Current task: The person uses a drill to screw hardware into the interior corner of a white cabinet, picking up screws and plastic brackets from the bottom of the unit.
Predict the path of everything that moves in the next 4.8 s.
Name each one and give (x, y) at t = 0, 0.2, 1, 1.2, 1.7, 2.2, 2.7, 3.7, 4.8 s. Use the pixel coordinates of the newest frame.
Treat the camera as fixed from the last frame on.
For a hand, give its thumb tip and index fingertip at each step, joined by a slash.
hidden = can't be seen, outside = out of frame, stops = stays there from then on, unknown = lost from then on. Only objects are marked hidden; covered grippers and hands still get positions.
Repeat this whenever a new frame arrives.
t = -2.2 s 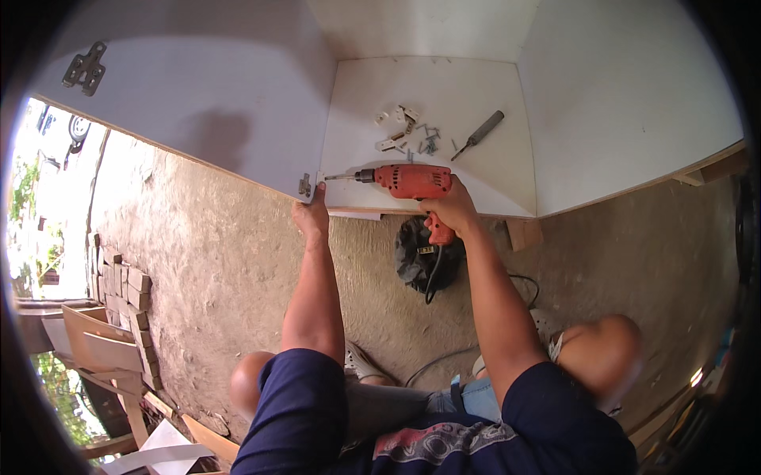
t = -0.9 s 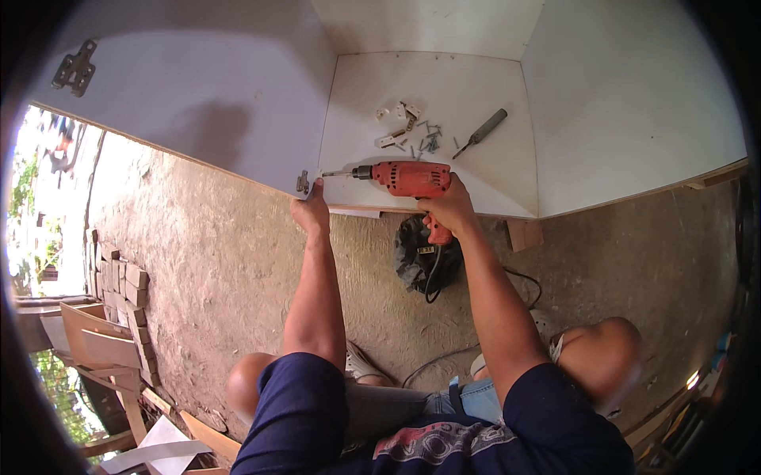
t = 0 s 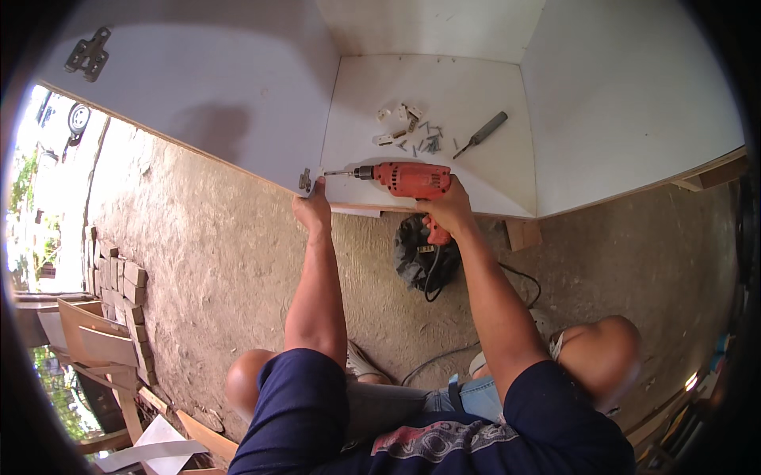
red corded electric drill: (413, 180) (414, 180) (442, 168) (470, 152) (490, 147) (492, 147) (492, 148) (490, 150) (479, 153)
white plastic corner bracket: (383, 139) (383, 139) (383, 139) (383, 139) (383, 139) (383, 139) (374, 138) (355, 136) hidden
left hand: (321, 177)/(313, 179) (324, 174)/(316, 177) (319, 177)/(314, 182) (349, 188)/(340, 197) (385, 158)/(382, 150) (418, 150)/(418, 141) (391, 142)/(390, 131) (356, 133)/(355, 126) (360, 106)/(341, 94)
right hand: (419, 203)/(433, 186) (420, 201)/(434, 184) (446, 195)/(452, 183) (465, 175)/(469, 169) (483, 165)/(488, 161) (484, 166)/(488, 164) (484, 167)/(488, 163) (480, 168)/(486, 164) (473, 177)/(488, 170)

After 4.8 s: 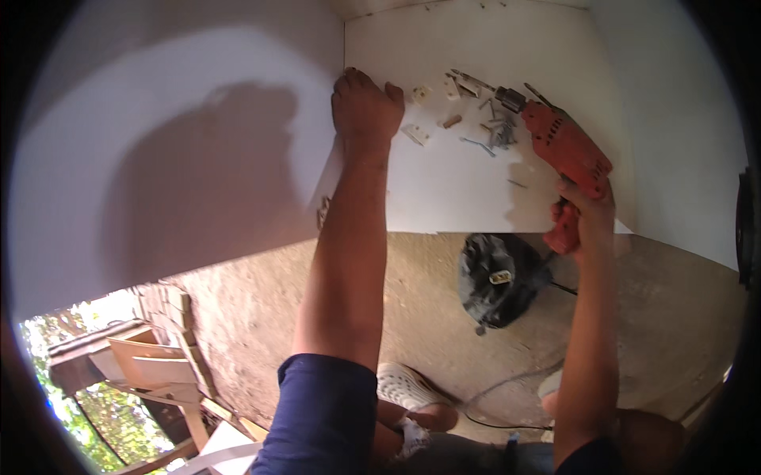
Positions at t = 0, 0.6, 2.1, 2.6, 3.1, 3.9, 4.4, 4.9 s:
red corded electric drill: (565, 145) (559, 151) (510, 65) stops
white plastic corner bracket: hidden (354, 59) (354, 51) hidden hidden (359, 34) stops
left hand: (388, 86)/(359, 74) (383, 84)/(350, 66) (385, 87)/(351, 67) (354, 66)/(341, 61) (337, 46)/(332, 49) (472, 131)/(472, 120) (457, 126)/(456, 117) (486, 128)/(484, 109)
right hand: (561, 183)/(575, 167) (557, 187)/(575, 170) (514, 91)/(531, 79) (512, 89)/(531, 79) (510, 93)/(531, 85) (509, 87)/(528, 83) stops

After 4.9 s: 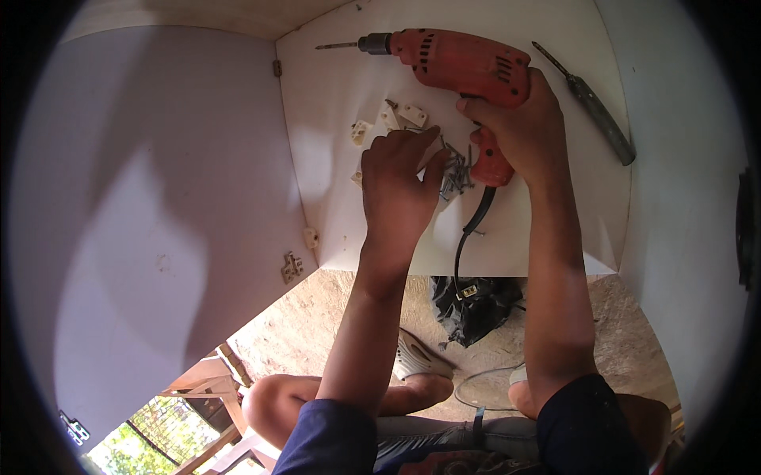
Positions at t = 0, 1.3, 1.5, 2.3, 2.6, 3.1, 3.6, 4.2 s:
red corded electric drill: (463, 65) (463, 64) (463, 64) (491, 90) (470, 70) (473, 48) (472, 50) (469, 57)
small metal screw: hidden (345, 122) (330, 132) hidden hidden hidden hidden hidden
left hand: (441, 156)/(437, 133) (336, 131)/(331, 112) (322, 135)/(319, 119) (315, 268)/(311, 262) (316, 264)/(309, 256) (325, 256)/(321, 243) (322, 260)/(320, 252) (324, 262)/(318, 252)
right hand: (465, 103)/(497, 87) (465, 104)/(495, 87) (464, 103)/(496, 86) (468, 95)/(478, 77) (474, 96)/(488, 75) (486, 82)/(495, 70) (487, 85)/(495, 73) (481, 97)/(491, 81)

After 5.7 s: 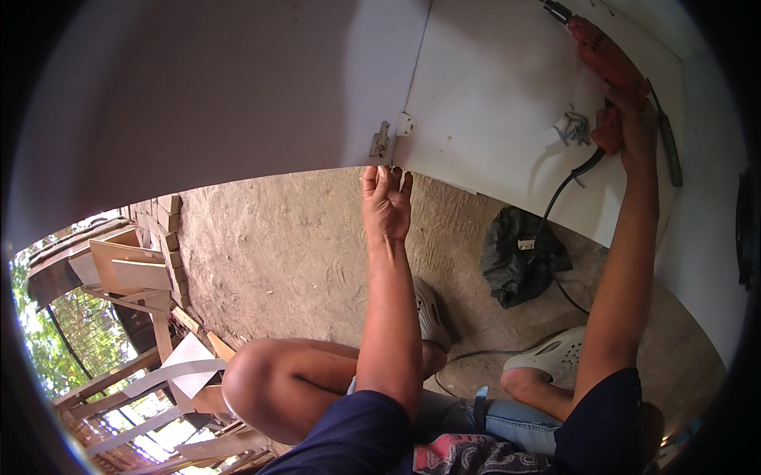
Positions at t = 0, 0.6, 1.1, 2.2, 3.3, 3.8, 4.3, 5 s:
red corded electric drill: (609, 62) (611, 64) (611, 66) (608, 64) (610, 69) (606, 62) (629, 73) (629, 73)
left hand: (380, 170)/(377, 160) (378, 170)/(371, 157) (378, 171)/(369, 159) (377, 170)/(367, 158) (529, 141)/(530, 124) (548, 143)/(549, 124) (553, 152)/(566, 135) (558, 158)/(569, 136)
right hand: (606, 87)/(609, 83) (606, 89)/(609, 85) (604, 89)/(608, 85) (605, 88)/(608, 86) (603, 90)/(606, 84) (605, 89)/(613, 90) (628, 97)/(640, 104) (627, 97)/(641, 103)

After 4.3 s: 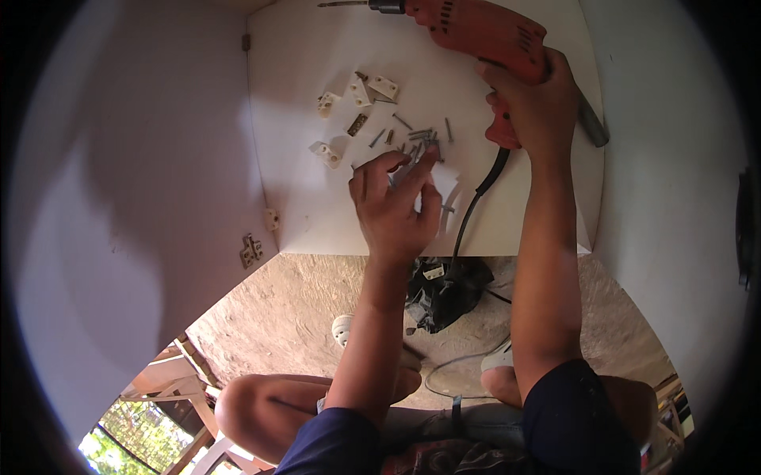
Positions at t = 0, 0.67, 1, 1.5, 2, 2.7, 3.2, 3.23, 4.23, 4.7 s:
small metal screw: hidden hidden hidden hidden hidden hidden (322, 36) (321, 36) (319, 7) (320, 6)
left hand: (415, 179)/(420, 156) (423, 184)/(422, 157) (408, 179)/(403, 155) (424, 161)/(427, 141) (435, 145)/(436, 134) (395, 96)/(391, 93) (313, 34)/(316, 35) (310, 33)/(313, 34) (306, 4)/(318, 6) (308, 6)/(321, 9)

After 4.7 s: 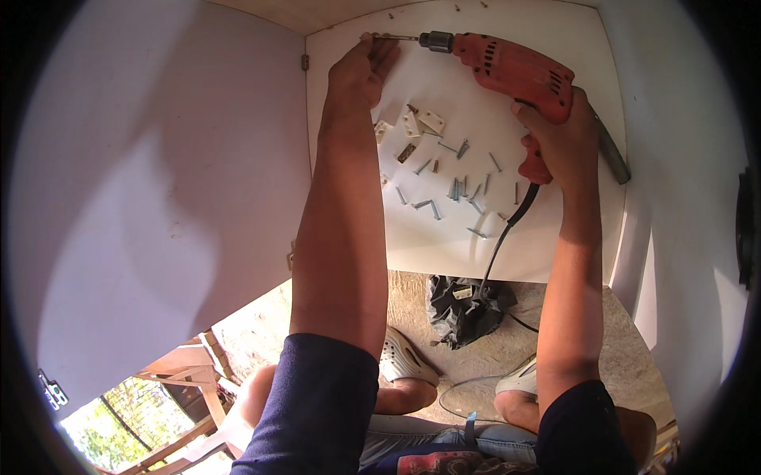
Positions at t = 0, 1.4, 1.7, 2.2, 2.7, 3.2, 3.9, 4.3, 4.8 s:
red corded electric drill: (517, 72) (437, 37) (436, 36) (430, 36) (426, 35) (425, 34) (425, 33) stops
small metal screw: (375, 36) (311, 49) stops
left hand: (364, 35)/(376, 38) (339, 84)/(305, 66) stops
right hand: (519, 107)/(545, 100) (446, 65)/(484, 48) (447, 64)/(481, 47) (439, 64)/(473, 44) (445, 67)/(473, 43) (449, 64)/(473, 39) (449, 59)/(470, 33) (446, 61)/(469, 35) (443, 62)/(465, 30)

